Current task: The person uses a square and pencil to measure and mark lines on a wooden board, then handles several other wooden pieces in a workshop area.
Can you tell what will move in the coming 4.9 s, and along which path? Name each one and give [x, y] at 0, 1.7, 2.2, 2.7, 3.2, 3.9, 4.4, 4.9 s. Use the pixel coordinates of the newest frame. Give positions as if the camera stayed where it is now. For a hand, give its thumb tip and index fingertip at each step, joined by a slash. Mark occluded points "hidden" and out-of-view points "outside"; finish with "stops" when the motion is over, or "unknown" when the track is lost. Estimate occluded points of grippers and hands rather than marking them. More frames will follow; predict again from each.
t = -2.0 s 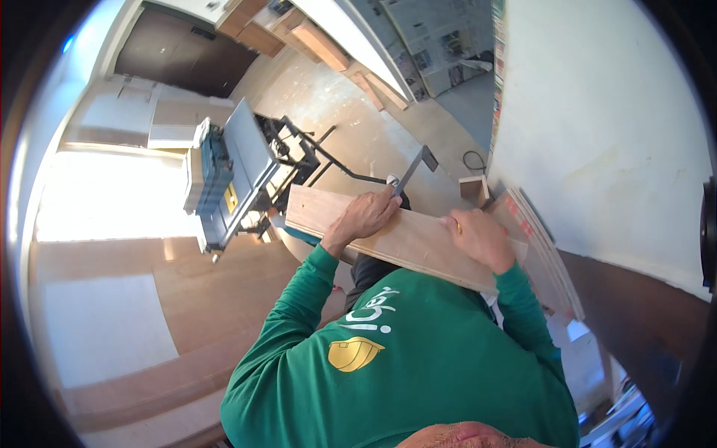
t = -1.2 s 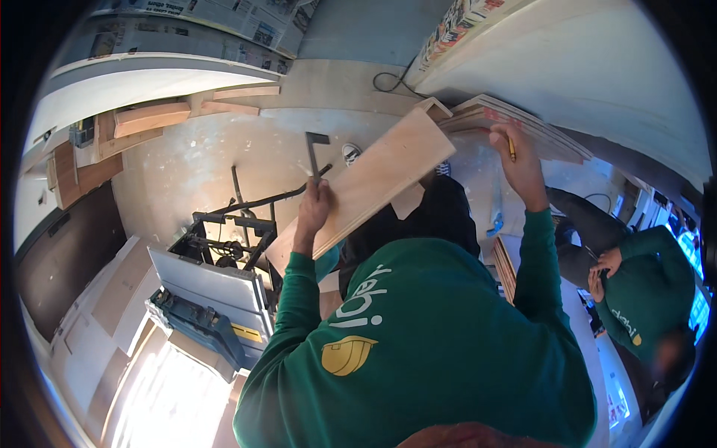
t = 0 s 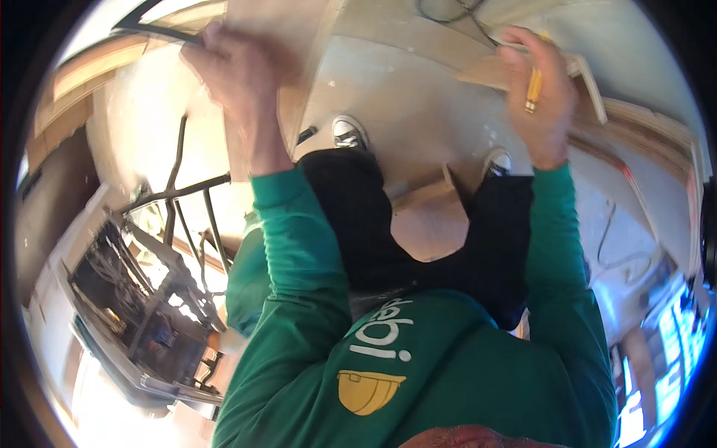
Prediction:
long L-shaped plywood board: [280, 62] [314, 16] outside [321, 6] [297, 41] [368, 161] [376, 232] [376, 232]
metal try square: [151, 28] hidden hidden hidden [112, 82] [300, 51] [429, 200] [497, 216]
yellow pencil: [533, 87] hidden hidden [581, 77] [653, 239] [616, 294] [586, 327] [573, 274]
left hand: [215, 28]/[214, 37] [298, 30]/[290, 10] [372, 268]/[376, 266] outside [166, 114]/[178, 98] [305, 110]/[299, 100] [344, 225]/[343, 186] [387, 188]/[399, 48]
right hand: [506, 51]/[511, 30] [548, 3]/[556, 8] [557, 14]/[566, 10] [561, 60]/[568, 47] [656, 247]/[683, 168] [574, 160]/[572, 139] [545, 317]/[593, 296] [545, 268]/[558, 250]

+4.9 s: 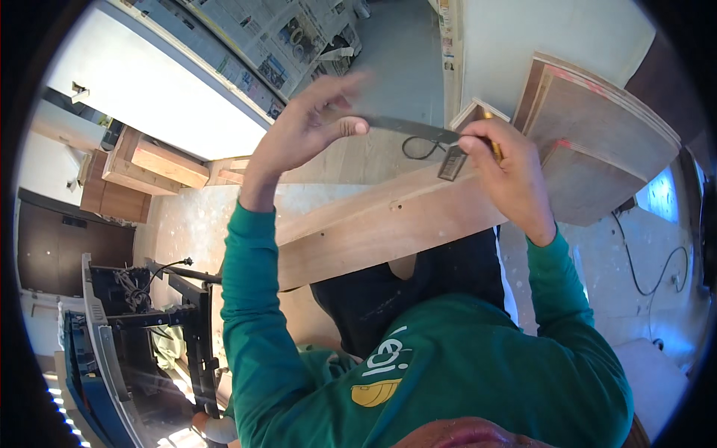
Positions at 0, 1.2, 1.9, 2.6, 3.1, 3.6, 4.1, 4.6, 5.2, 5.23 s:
long L-shaped plywood board: [381, 222] [375, 165] [383, 173] [380, 176] [383, 174] [374, 175] [356, 194] [367, 182] [372, 178] [374, 176]
metal try square: [420, 131] [394, 150] [388, 150] [384, 154] [382, 150] [393, 146] [405, 150] stops
yellow pencil: [493, 137] hidden hidden [449, 215] [531, 165] [431, 129] [407, 118] [404, 116] [457, 191] [457, 187]
left hand: [364, 124]/[361, 94] [411, 213]/[378, 137] [398, 204]/[397, 149] [389, 197]/[389, 146] [389, 195]/[389, 144] [403, 208]/[406, 158] [410, 204]/[413, 162] [405, 198]/[409, 150] stops
right hand: [470, 142]/[471, 134] [430, 175]/[424, 185] [419, 181]/[405, 188] [451, 202]/[436, 189] [536, 167]/[531, 152] [444, 137]/[441, 131] [417, 130]/[420, 125] [414, 120]/[410, 115] [465, 177]/[461, 173] [471, 181]/[465, 176]

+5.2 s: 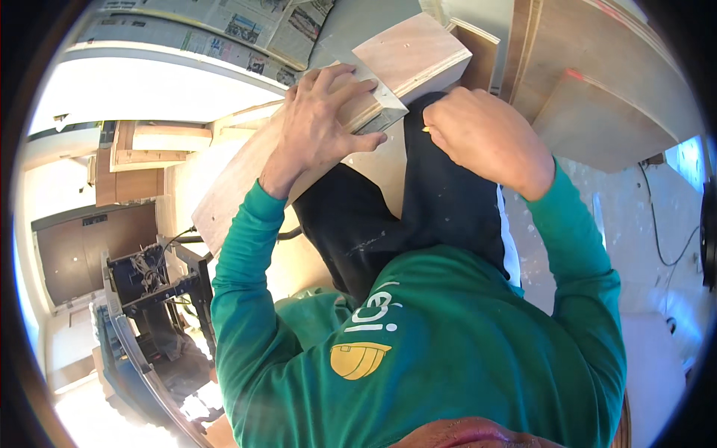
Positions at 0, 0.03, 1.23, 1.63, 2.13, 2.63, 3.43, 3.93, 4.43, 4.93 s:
long L-shaped plywood board: [330, 123] [332, 121] [338, 123] [334, 122] [364, 123] [378, 132] [384, 140] [372, 147] [373, 147] [253, 127]
metal try square: [375, 90] [376, 88] [522, 41] [524, 28] [586, 93] [552, 194] [530, 163] [537, 171] stops
yellow pencil: [427, 130] [427, 124] [595, 87] [599, 83] [642, 151] [575, 214] hidden hidden hidden hidden
hand saw with blue handle: [598, 224] [598, 224] [598, 224] [598, 224] [598, 224] [598, 224] [598, 224] [598, 224] [603, 249] [597, 262]
left hand: [374, 136]/[372, 83] [374, 136]/[371, 83] [326, 88]/[323, 85] [325, 87]/[325, 87] [341, 137]/[318, 98] [341, 121]/[339, 102] [338, 128]/[332, 112] [328, 127]/[320, 108] [330, 117]/[322, 121] [210, 90]/[213, 87]
right hand: [434, 113]/[432, 108] [443, 117]/[438, 111] [559, 95]/[580, 102] [560, 92]/[585, 99] [608, 148]/[621, 154] [561, 210]/[565, 211] [532, 203]/[532, 186] [559, 197]/[565, 187] [573, 292]/[581, 283] [568, 302]/[570, 299]

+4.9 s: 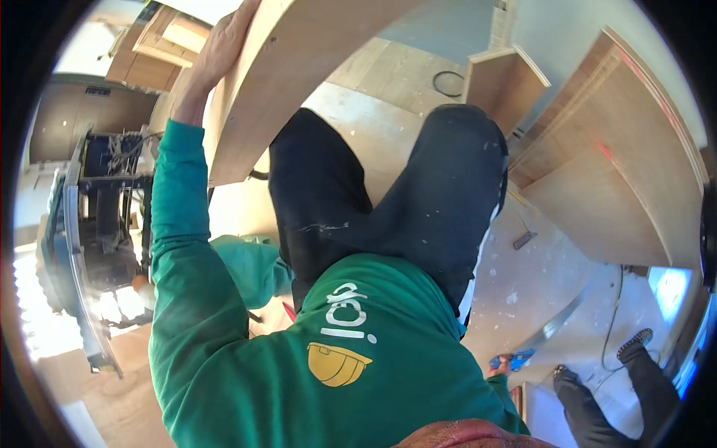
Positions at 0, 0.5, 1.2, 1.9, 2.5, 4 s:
long L-shaped plywood board: [274, 56] [250, 47] [254, 69] [301, 61] [299, 74] [344, 74]
hand saw with blue handle: [543, 334] [522, 325] hidden [222, 24] [414, 8] hidden
left hand: [252, 4]/[258, 5] [192, 7]/outside [194, 71]/[221, 59] [256, 59]/[267, 74] [259, 65]/[281, 67] [341, 3]/[345, 23]
right hand: [499, 358]/[503, 356] [500, 357]/[501, 359] [613, 403]/[596, 414] [288, 44]/outside [551, 115]/[554, 96] [535, 328]/[536, 324]

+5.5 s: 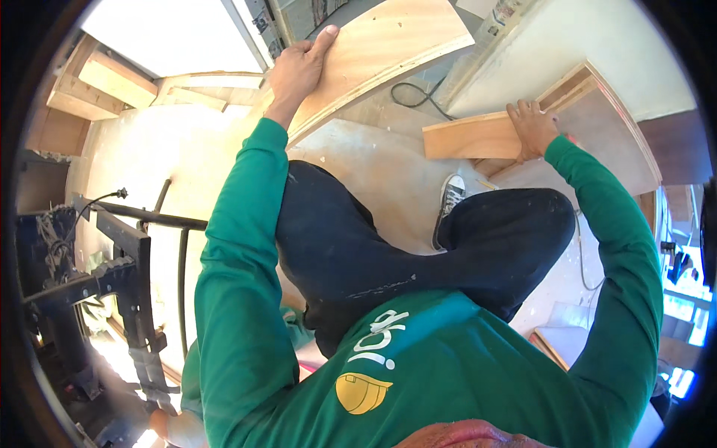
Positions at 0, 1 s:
long L-shaped plywood board: [364, 62] [330, 108]
short L-shaped plywood piece: [482, 137] [330, 132]
left hand: [332, 32]/[317, 58] [319, 83]/[303, 104]
right hand: [521, 161]/[512, 104] [364, 170]/[378, 143]

